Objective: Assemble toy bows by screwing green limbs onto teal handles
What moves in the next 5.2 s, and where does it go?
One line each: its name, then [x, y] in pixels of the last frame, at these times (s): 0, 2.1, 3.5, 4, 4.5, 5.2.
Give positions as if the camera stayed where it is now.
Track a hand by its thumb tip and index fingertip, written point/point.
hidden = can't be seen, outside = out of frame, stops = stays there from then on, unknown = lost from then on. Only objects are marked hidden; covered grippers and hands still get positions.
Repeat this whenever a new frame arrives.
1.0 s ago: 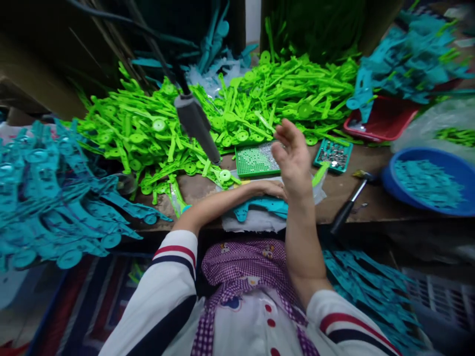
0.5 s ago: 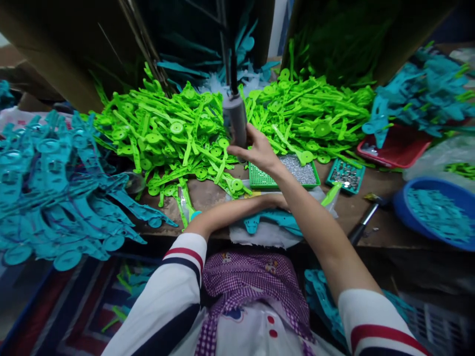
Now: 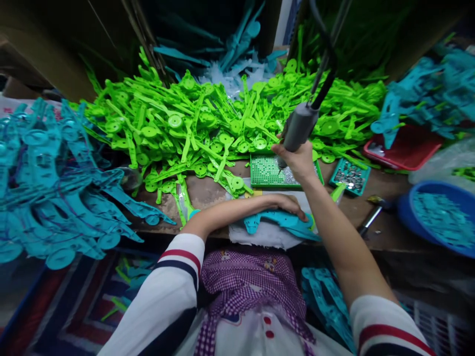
grey electric screwdriver: [296, 133] [306, 139] [396, 221] hidden hidden [313, 142]
left hand: [306, 225]/[297, 218] [305, 222]/[299, 216] [305, 223]/[299, 220] [307, 222]/[298, 220] [307, 218]/[301, 212] [224, 249]/[231, 238]
right hand: [271, 145]/[277, 139] [288, 142]/[287, 150] [360, 214]/[345, 202] unknown

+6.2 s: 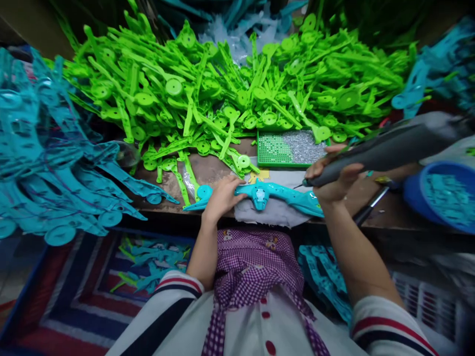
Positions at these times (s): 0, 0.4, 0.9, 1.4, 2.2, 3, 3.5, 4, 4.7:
grey electric screwdriver: [377, 156] [340, 158] [323, 158] [340, 150] [333, 115] [328, 118] [327, 119] [363, 148] [316, 157]
right hand: [362, 160]/[327, 148] [319, 167]/[301, 158] [305, 165]/[294, 164] [324, 166]/[295, 150] [323, 109]/[308, 120] [321, 114]/[306, 124] [316, 114]/[306, 126] [367, 142]/[324, 146] [302, 159]/[290, 164]

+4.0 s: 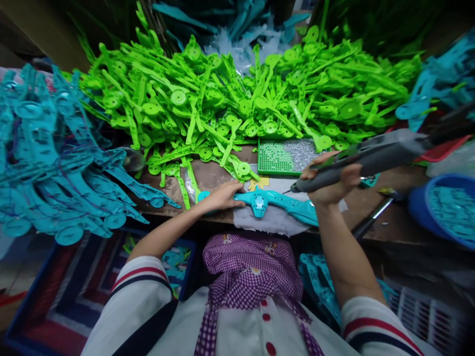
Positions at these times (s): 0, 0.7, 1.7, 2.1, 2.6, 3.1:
grey electric screwdriver: [358, 165] [312, 171] [324, 132] [325, 131] [374, 142] hidden
teal toy bow with green limbs: [259, 202] [260, 202] [259, 203] [260, 202] [261, 204] [263, 214]
left hand: [245, 205]/[244, 196] [244, 205]/[244, 196] [245, 205]/[244, 196] [245, 205]/[244, 197] [249, 203]/[249, 189] [280, 194]/[279, 194]
right hand: [361, 160]/[321, 160] [298, 173]/[288, 175] [315, 126]/[305, 135] [317, 127]/[304, 135] [373, 136]/[338, 140] unknown

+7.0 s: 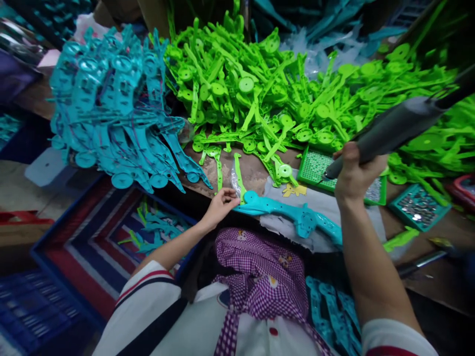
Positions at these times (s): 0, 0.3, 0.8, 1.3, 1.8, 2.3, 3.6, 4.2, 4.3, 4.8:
grey electric screwdriver: [381, 136] [366, 138] [329, 104] [329, 104] [329, 104] [370, 124] [379, 137] [420, 140] [407, 152] [322, 164]
teal toy bow with green limbs: [304, 221] [301, 220] [300, 218] [307, 222] [311, 223] [309, 222] [315, 217] [315, 218] [315, 218] [311, 217]
left hand: [240, 199]/[235, 192] [240, 192]/[234, 188] [243, 195]/[236, 194] [248, 198]/[247, 190] [261, 201]/[259, 198] [258, 194]/[255, 192] stops
right hand: [345, 143]/[352, 146] [333, 145]/[333, 146] [256, 216]/[253, 202] [260, 215]/[259, 203] [264, 220]/[260, 206] [358, 134]/[375, 115] [373, 130]/[361, 136] [450, 126]/[392, 134] [438, 141]/[370, 144] [311, 169]/[285, 167]

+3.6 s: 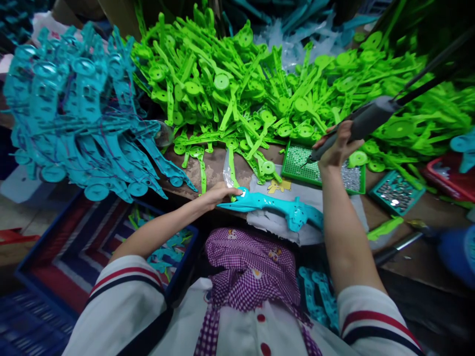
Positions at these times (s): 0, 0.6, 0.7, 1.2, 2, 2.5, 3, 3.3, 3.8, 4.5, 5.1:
grey electric screwdriver: [355, 129] [388, 131] [375, 144] [297, 161] [287, 163] [282, 161] [332, 131] [346, 124] [344, 126] [372, 144] [294, 158]
right hand: [345, 123]/[336, 129] [408, 118]/[361, 127] [394, 135]/[338, 139] [277, 170]/[258, 168] [262, 175]/[251, 171] [256, 170]/[248, 170] [315, 129]/[313, 136] [333, 123]/[328, 129] [334, 120]/[326, 129] [371, 136]/[323, 142] [275, 163]/[260, 165]

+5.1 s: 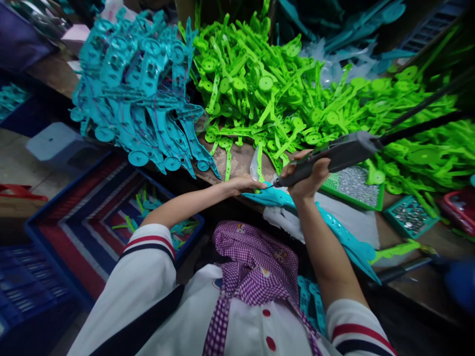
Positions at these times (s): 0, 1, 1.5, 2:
grey electric screwdriver: [328, 160] [306, 162] [319, 166] [356, 171]
right hand: [323, 155]/[299, 159] [291, 160]/[282, 167] [311, 163]/[295, 163] [338, 169]/[326, 169]

